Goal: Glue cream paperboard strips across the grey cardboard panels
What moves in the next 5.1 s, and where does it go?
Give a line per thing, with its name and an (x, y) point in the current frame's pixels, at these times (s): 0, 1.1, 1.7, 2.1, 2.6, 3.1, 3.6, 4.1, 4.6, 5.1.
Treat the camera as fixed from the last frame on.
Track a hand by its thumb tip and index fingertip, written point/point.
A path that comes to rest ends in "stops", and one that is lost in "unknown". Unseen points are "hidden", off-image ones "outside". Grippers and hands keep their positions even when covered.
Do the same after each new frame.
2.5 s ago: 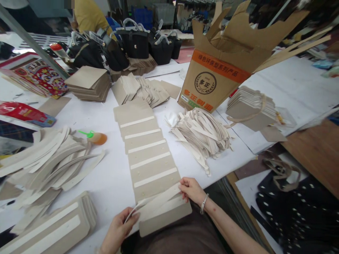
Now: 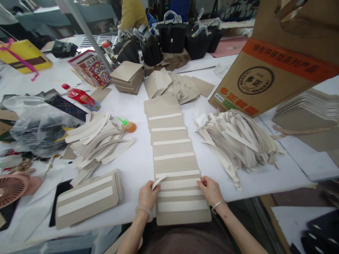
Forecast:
cream paperboard strip: (158, 182) (164, 183) (173, 180) (170, 181) (175, 174) (174, 164) (175, 164) (177, 165) (175, 164) (174, 164)
cream paperboard strip: (157, 181) (163, 183) (172, 179) (168, 180) (154, 174) (155, 162) stops
left hand: (157, 185)/(156, 189) (166, 187)/(162, 188) (169, 185)/(171, 194) (167, 183)/(168, 192) (158, 179)/(154, 183) (158, 166)/(156, 168) stops
right hand: (200, 181)/(201, 186) (183, 178)/(185, 183) (179, 174)/(175, 180) (179, 182)/(177, 178) (194, 170)/(194, 170) (195, 162)/(195, 165) stops

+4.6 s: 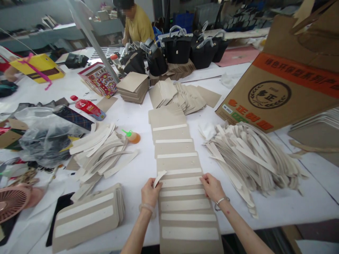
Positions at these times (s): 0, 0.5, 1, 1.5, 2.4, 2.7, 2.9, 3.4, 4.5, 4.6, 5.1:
cream paperboard strip: (158, 179) (157, 178) (162, 179) (162, 179) (162, 178) (162, 178) (162, 178) (162, 178) (162, 179) (162, 180) (173, 184)
left hand: (160, 183)/(159, 184) (161, 183)/(158, 183) (161, 183)/(160, 184) (161, 183)/(160, 184) (162, 183)/(160, 184) (161, 183)/(160, 183) (162, 183)/(160, 184) (161, 183)/(160, 184) (161, 183)/(160, 184) (162, 184)/(160, 185) (172, 193)/(170, 189)
right hand: (202, 178)/(203, 183) (202, 179)/(202, 182) (204, 179)/(202, 179) (204, 180)/(202, 178) (203, 179)/(204, 179) (202, 178)/(203, 178) (202, 179)/(201, 178) (203, 180)/(201, 177) (201, 182)/(201, 179) (200, 180)/(200, 181) (183, 177)/(186, 180)

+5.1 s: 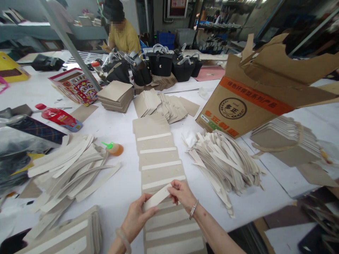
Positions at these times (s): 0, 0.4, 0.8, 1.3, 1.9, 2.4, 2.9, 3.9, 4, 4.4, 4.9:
cream paperboard strip: (157, 198) (160, 184) (161, 175) (161, 174) (163, 174) (164, 175) (164, 175) (166, 174) (165, 174) (163, 175) (162, 178)
cream paperboard strip: (100, 183) (100, 183) (100, 183) (100, 183) (100, 183) (100, 183) (100, 183) (100, 183) (100, 183) (100, 180) (158, 173)
left hand: (156, 208)/(155, 203) (143, 187)/(140, 195) (145, 176)/(142, 182) (146, 175)/(143, 181) (145, 176)/(143, 181) (144, 177)/(143, 180) (144, 177)/(143, 180) (146, 181)/(149, 177) (142, 179)/(144, 176) (114, 172)/(110, 170) (151, 174)/(152, 177)
right hand: (167, 188)/(170, 191) (179, 177)/(183, 180) (181, 171)/(183, 174) (181, 170)/(182, 173) (180, 170)/(182, 173) (180, 170)/(183, 174) (180, 170)/(182, 174) (177, 169)/(180, 172) (177, 169)/(180, 172) (180, 170)/(179, 172) (164, 172)/(163, 172)

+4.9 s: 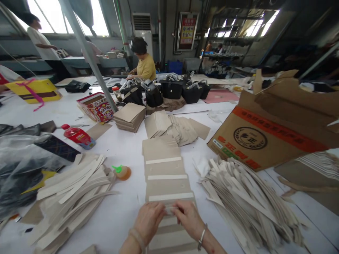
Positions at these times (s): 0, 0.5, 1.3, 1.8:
cream paperboard strip: (168, 209) (170, 188) stops
left hand: (160, 210)/(161, 214) (151, 187)/(149, 194) (150, 184)/(148, 190) (150, 183)/(149, 190)
right hand: (175, 208)/(174, 208) (188, 186)/(190, 190) stops

